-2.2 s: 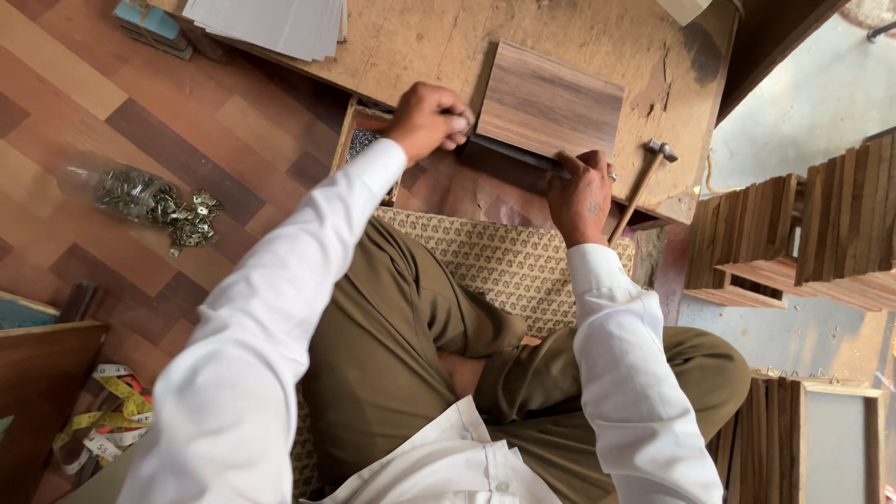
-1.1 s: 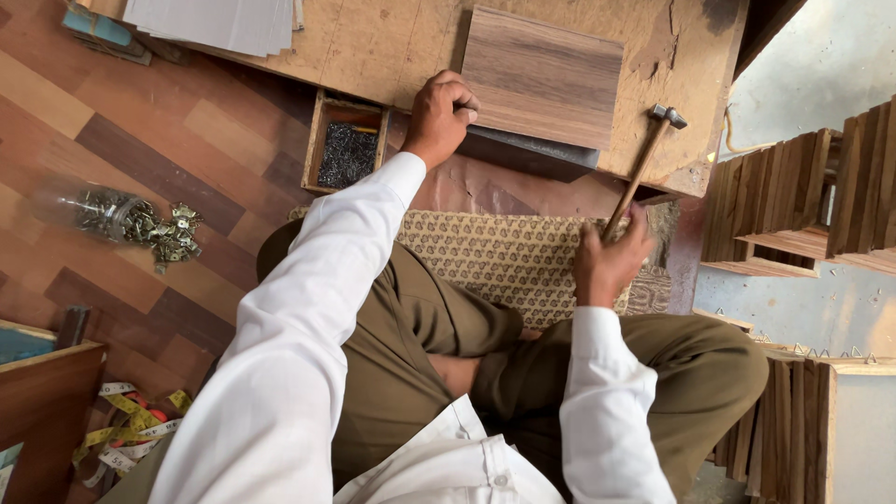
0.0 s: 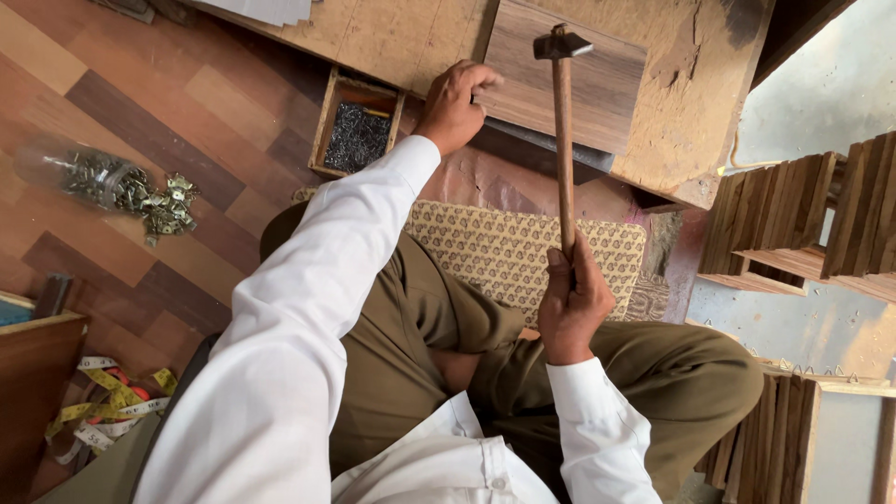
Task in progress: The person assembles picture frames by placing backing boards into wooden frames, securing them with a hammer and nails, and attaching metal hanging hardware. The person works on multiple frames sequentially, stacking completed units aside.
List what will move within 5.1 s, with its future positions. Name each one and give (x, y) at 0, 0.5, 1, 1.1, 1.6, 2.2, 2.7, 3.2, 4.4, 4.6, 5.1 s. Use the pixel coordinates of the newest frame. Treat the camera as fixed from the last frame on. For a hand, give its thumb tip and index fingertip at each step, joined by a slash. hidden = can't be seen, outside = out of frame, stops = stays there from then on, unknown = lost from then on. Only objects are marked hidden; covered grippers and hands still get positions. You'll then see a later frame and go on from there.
wooden-handled hammer: (564, 161) (530, 183) (583, 164) (521, 185) (623, 203) (623, 213) (619, 213) (614, 209) stops
left hand: (478, 100)/(494, 85) (472, 97)/(491, 74) (473, 97)/(493, 74) (474, 97)/(491, 75) (418, 106)/(411, 97) (356, 150)/(362, 149) (379, 137)/(384, 133) (495, 127)/(502, 123) (590, 126)/(593, 129) (593, 121)/(595, 120) (586, 133)/(590, 131)
right hand: (555, 253)/(573, 233) (550, 244)/(561, 222) (558, 251)/(570, 234) (544, 250)/(554, 235) (611, 259)/(599, 251) (613, 263)/(597, 255) (603, 261)/(598, 268) (596, 260)/(590, 265) (601, 247)/(582, 241) (598, 247)/(581, 239) (594, 246)/(581, 242)

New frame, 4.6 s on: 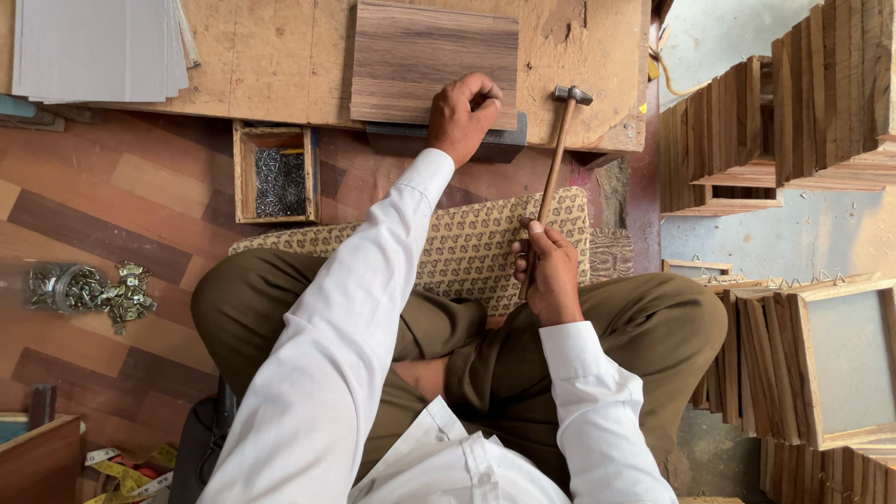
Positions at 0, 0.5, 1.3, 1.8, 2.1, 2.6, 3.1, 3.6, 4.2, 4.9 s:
wooden picture frame with wood-grain backing board: (434, 64) (434, 64) (433, 64) (434, 68) (432, 68) (429, 62) (430, 63) (428, 63) (447, 51) (512, 121)
wooden-handled hammer: (553, 179) (552, 180) (524, 192) (547, 177) (541, 158) (539, 185) (543, 161) (550, 181) (560, 189) (544, 216)
left hand: (492, 102)/(494, 101) (493, 115)/(495, 112) (490, 119)/(492, 116) (477, 110)/(482, 108) (471, 112)/(476, 112) (472, 109)/(475, 109) (470, 111)/(474, 108) (468, 121)/(476, 110) (456, 75)/(466, 77) (448, 63)/(464, 58)
right hand: (535, 224)/(521, 220) (530, 225)/(519, 224) (528, 259)/(539, 237) (534, 258)/(545, 237) (536, 252)/(550, 227) (546, 252)/(553, 237) (540, 255)/(548, 232) (542, 243)/(532, 239) (537, 236)/(531, 236) (633, 161)/(573, 146)

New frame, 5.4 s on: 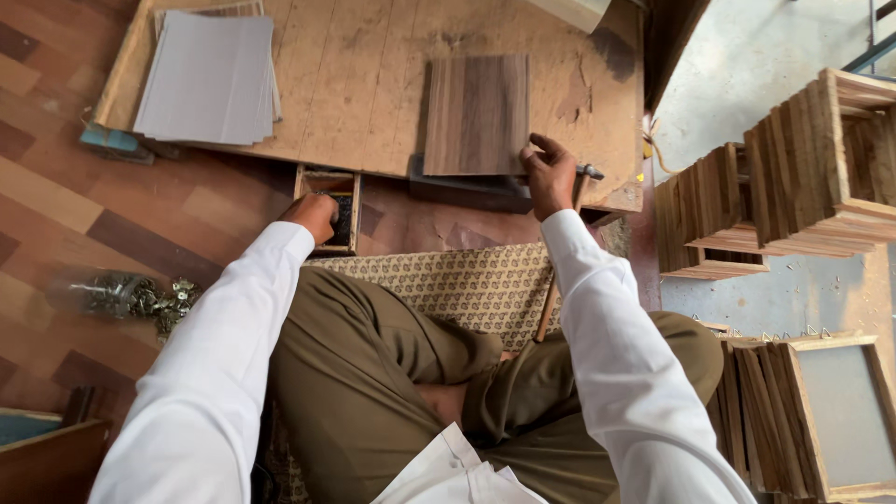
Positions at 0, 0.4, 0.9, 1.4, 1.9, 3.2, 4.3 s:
wooden-handled hammer: (563, 255) (562, 250) (550, 241) (541, 242) (562, 249) (522, 214) (519, 207)
left hand: (324, 225)/(333, 218) (325, 229)/(336, 228) (336, 231)/(338, 227) (335, 217)/(341, 213) (475, 155)/(478, 157) (478, 162)/(476, 163) (466, 154)/(473, 150)
right hand: (522, 145)/(528, 132) (566, 239)/(581, 230) (536, 282)/(544, 269) (527, 288)/(536, 272) (539, 289)/(542, 279) (531, 280)/(538, 265) (533, 276)/(535, 261)

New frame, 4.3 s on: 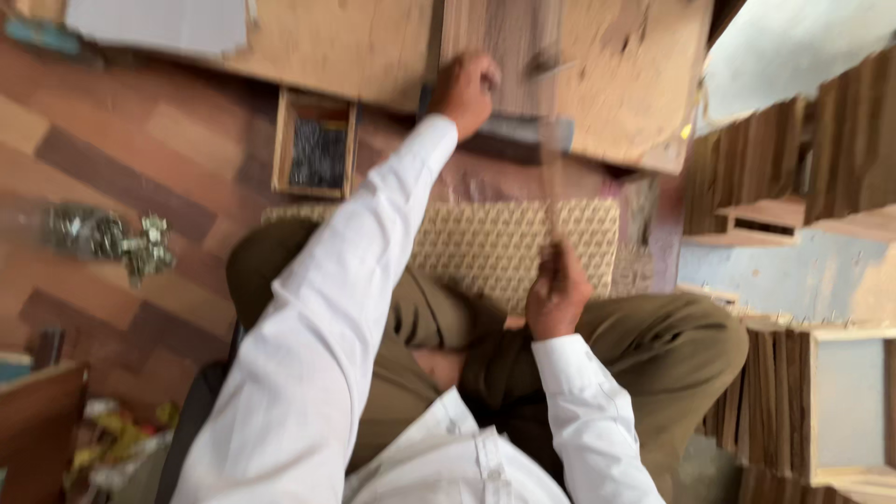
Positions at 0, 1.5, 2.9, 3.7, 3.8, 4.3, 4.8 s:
wooden picture frame with wood-grain backing board: (500, 49) (541, 88) (504, 74) stops
wooden-handled hammer: (550, 168) (588, 186) stops
small metal hanger: hidden hidden hidden (475, 196) (504, 213) (528, 197) (518, 159)
left hand: (487, 89)/(496, 85) (280, 77)/(273, 65) (136, 240)/(140, 236) (467, 193)/(472, 194) (501, 212)/(501, 211) (491, 155)/(493, 143) (491, 156)/(492, 150)
right hand: (555, 248)/(558, 230) (614, 154)/(606, 171) (490, 206)/(484, 204) (493, 194)/(486, 184) (526, 196)/(516, 198) (533, 199)/(529, 188) (527, 166)/(518, 165)

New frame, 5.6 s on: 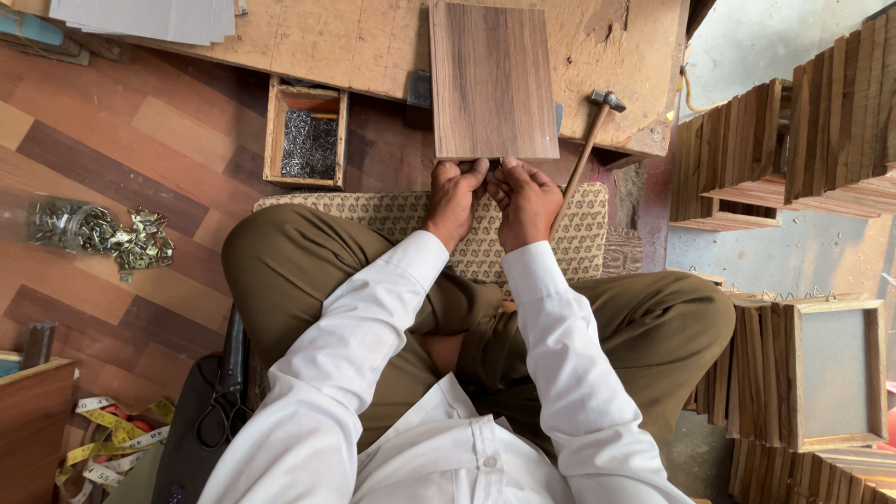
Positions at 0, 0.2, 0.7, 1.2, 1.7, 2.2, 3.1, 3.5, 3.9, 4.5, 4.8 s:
wooden picture frame with wood-grain backing board: (493, 81) (491, 84) (489, 81) (488, 83) (489, 85) (487, 82) (484, 30) stops
small metal hanger: (504, 160) (500, 168) (501, 167) (496, 168) (499, 166) (496, 166) (483, 107) stops
left hand: (483, 161)/(483, 151) (481, 165)/(481, 157) (482, 166)/(484, 157) (481, 168)/(484, 163) (483, 166)/(486, 157) (482, 166)/(489, 160) (455, 123)/(447, 123) (308, 161)/(316, 157) (308, 156)/(315, 151) (326, 139)/(326, 147) (398, 50)/(397, 53)
right hand: (513, 159)/(507, 161) (509, 172)/(498, 174) (504, 168)/(495, 171) (505, 168)/(494, 168) (504, 165)/(495, 165) (504, 164)/(495, 166) (537, 228)/(552, 212) (537, 221)/(547, 210) (538, 218)/(547, 210) (560, 212)/(575, 208) (498, 130)/(488, 136)

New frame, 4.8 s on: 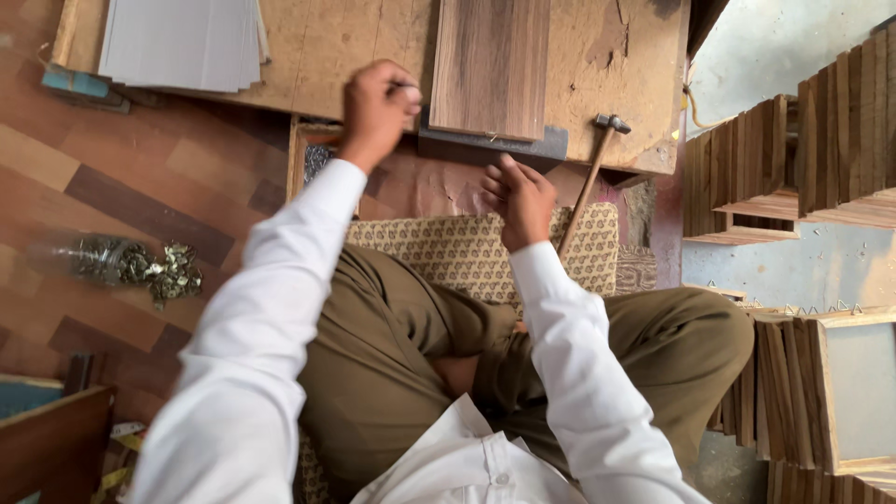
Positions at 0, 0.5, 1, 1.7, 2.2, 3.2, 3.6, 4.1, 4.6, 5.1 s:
wooden picture frame with wood-grain backing board: (490, 64) (505, 69) (509, 70) (508, 71) (508, 71) (507, 66) (505, 62) (506, 58) (503, 67) (504, 72)
small metal hanger: (493, 137) (515, 138) (515, 137) (512, 136) (509, 136) (506, 135) stops
left hand: (411, 88)/(410, 92) (466, 89)/(464, 86) (471, 89)/(482, 82) (474, 88)/(481, 89) (472, 88)/(481, 90) (467, 89)/(478, 89) (457, 57)/(462, 57) (487, 116)/(491, 112) (495, 119)/(495, 119) (498, 120)/(498, 123)
right hand: (508, 158)/(498, 164) (518, 139)/(510, 142) (518, 139)/(510, 145) (514, 137)/(508, 141) (513, 137)/(507, 144) (517, 150)/(517, 157) (548, 247)/(573, 224) (517, 142)/(510, 147) (506, 137)/(499, 137) (549, 246)/(560, 232)

